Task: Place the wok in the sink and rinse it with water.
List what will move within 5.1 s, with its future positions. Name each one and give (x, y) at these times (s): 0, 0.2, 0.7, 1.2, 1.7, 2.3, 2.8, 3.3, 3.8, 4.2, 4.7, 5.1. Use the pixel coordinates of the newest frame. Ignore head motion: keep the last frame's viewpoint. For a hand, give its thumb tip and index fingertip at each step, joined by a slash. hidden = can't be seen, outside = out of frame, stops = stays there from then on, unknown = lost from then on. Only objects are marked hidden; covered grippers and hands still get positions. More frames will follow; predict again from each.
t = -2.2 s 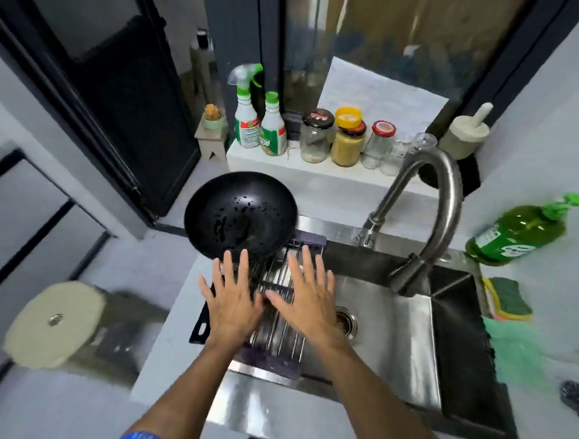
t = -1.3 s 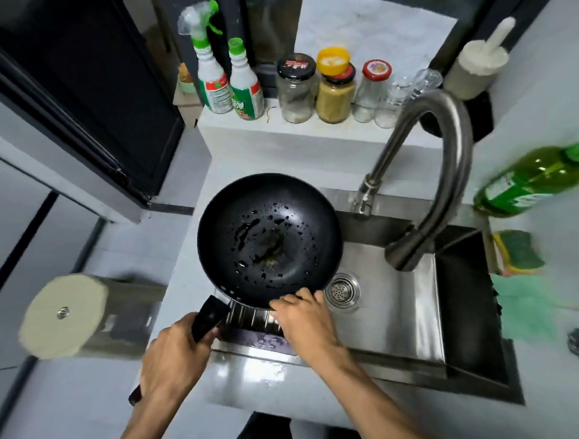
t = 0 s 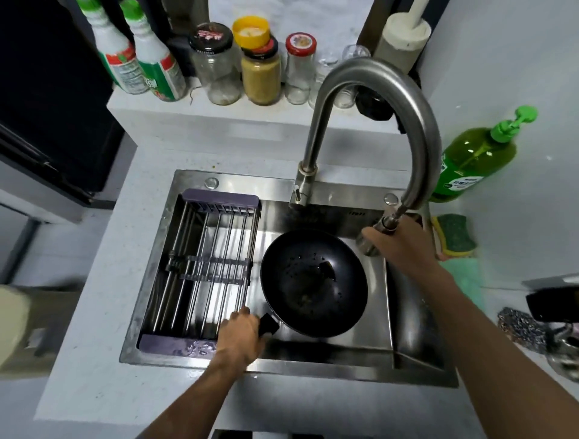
steel faucet with pull-out spray head: (375, 235) (374, 232) (376, 241) (353, 224) (339, 220) (364, 262) (376, 261) (332, 249) (347, 247) (336, 227) (376, 226) (392, 255)
left hand: (269, 329)/(257, 323) (289, 225)/(279, 204) (272, 278)/(271, 248) (235, 360)/(246, 333) (236, 359)/(249, 331) (242, 357)/(245, 336) (247, 359)/(249, 337) (247, 357)/(243, 341) (253, 355)/(250, 340) (252, 348)/(250, 340) stops
right hand: (367, 230)/(378, 249) (365, 228)/(379, 243) (365, 236)/(380, 244) (343, 228)/(350, 230) (329, 220)/(334, 214) (350, 263)/(363, 275) (360, 258)/(376, 273) (324, 247)/(328, 257) (337, 244)/(344, 251) (329, 222)/(332, 229) (368, 229)/(379, 234) (381, 252)/(397, 268)

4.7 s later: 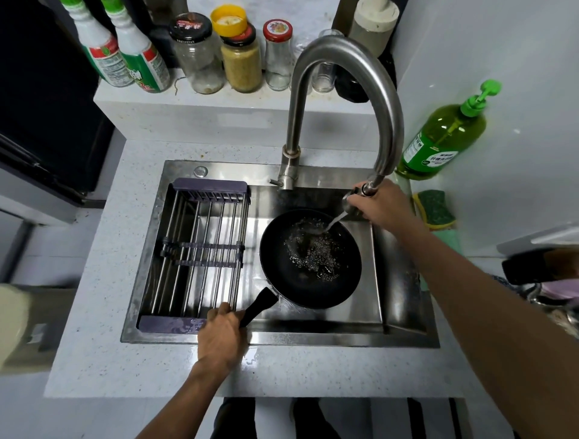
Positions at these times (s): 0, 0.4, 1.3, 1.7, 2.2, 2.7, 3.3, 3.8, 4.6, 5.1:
steel faucet with pull-out spray head: (356, 200) (371, 226) (354, 231) (351, 235) (337, 235) (315, 210) (310, 204) (344, 201) (362, 236) (313, 216)
left hand: (245, 322)/(248, 312) (244, 322)/(245, 315) (245, 323)/(245, 314) (245, 325)/(242, 315) (246, 325)/(240, 317) (245, 324)/(240, 315) (244, 323)/(235, 316) (246, 323)/(245, 312) stops
right hand: (348, 202)/(359, 207) (361, 223)/(376, 237) (340, 227)/(352, 240) (341, 231)/(352, 245) (322, 228)/(332, 238) (307, 210)/(309, 215) (306, 203)/(307, 207) (336, 206)/(342, 212) (347, 236)/(360, 248) (307, 214)/(305, 218)

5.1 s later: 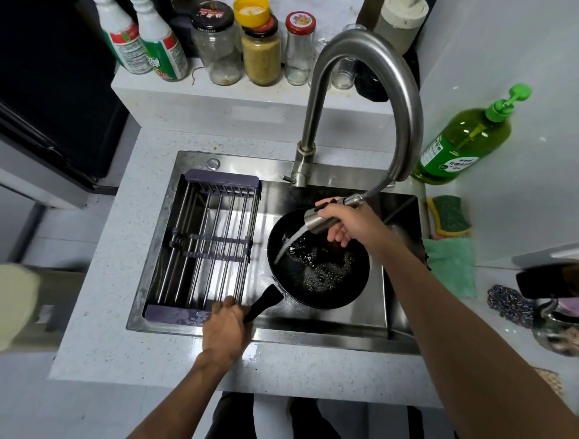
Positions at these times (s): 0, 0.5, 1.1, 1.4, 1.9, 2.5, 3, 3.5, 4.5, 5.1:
steel faucet with pull-out spray head: (326, 215) (349, 195) (330, 215) (368, 240) (378, 227) (376, 238) (364, 226) (367, 219) (332, 202) (337, 200)
right hand: (320, 214)/(317, 217) (342, 194)/(342, 197) (324, 216)/(324, 224) (353, 240)/(361, 249) (367, 224)/(380, 237) (361, 235)/(376, 248) (352, 223)/(360, 237) (355, 218)/(361, 231) (328, 205)/(326, 199) (331, 203)/(330, 194)

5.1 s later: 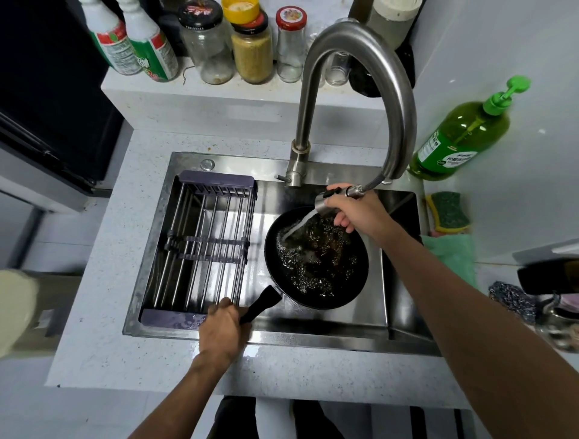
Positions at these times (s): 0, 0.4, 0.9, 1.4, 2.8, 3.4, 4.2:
steel faucet with pull-out spray head: (332, 199) (329, 197) (323, 198) (322, 211) (375, 229) (354, 214) (363, 203)
left hand: (251, 317)/(245, 312) (252, 318)/(246, 311) (251, 318)/(245, 314) (251, 317)/(251, 304) (251, 319)/(251, 309) (252, 320)/(250, 311) (286, 301)/(272, 298)
right hand: (326, 202)/(325, 193) (321, 201)/(319, 195) (316, 201)/(316, 195) (318, 209)/(318, 210) (364, 226)/(375, 236) (346, 203)/(357, 212) (380, 332)/(377, 326)

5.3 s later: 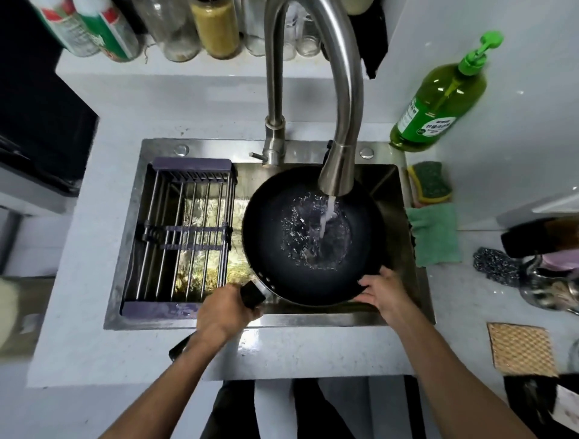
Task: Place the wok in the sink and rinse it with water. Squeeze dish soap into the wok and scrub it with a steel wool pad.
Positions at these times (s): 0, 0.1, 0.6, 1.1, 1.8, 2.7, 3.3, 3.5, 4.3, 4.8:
black wok: (313, 236) (320, 242) (316, 238) (316, 245) (307, 232) (303, 238) (301, 238) (301, 238) (299, 238) (324, 240)
left hand: (269, 308)/(248, 304) (274, 309)/(254, 303) (268, 301)/(249, 292) (252, 299)/(243, 289) (282, 270)/(275, 294) (267, 292)/(258, 283) (268, 157)/(263, 169) (262, 154)/(256, 162) (263, 291)/(252, 276) (284, 263)/(268, 285)
right hand: (360, 283)/(357, 263) (367, 284)/(380, 258) (278, 252)/(282, 227) (259, 250)/(261, 229) (364, 262)/(357, 265) (367, 269)/(361, 265) (347, 274)/(342, 271) (351, 285)/(347, 282) (279, 276)/(265, 260) (372, 289)/(364, 279)

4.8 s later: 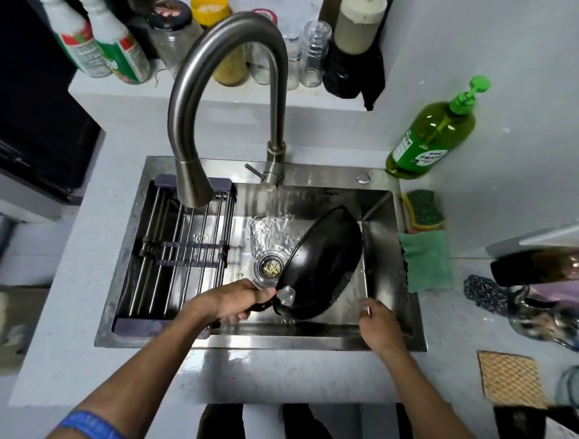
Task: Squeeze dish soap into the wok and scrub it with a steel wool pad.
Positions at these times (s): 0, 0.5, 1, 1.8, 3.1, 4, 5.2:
black wok: (319, 263) (342, 267) (407, 169) (435, 175) (312, 264) (306, 259) (298, 256)
steel wool pad: (488, 294) (488, 294) (488, 294) (488, 294) (488, 294) (470, 289) (331, 296)
left hand: (279, 286)/(263, 307) (282, 313)/(265, 289) (360, 225)/(327, 202) (394, 234)/(356, 212) (277, 330)/(258, 319) (264, 306)/(256, 302) (254, 186)/(255, 185)
right hand: (365, 313)/(358, 303) (416, 275)/(410, 275) (475, 69)/(462, 79) (471, 76)/(462, 93) (408, 240)/(399, 239) (464, 292)/(471, 289) (324, 303)/(323, 291)

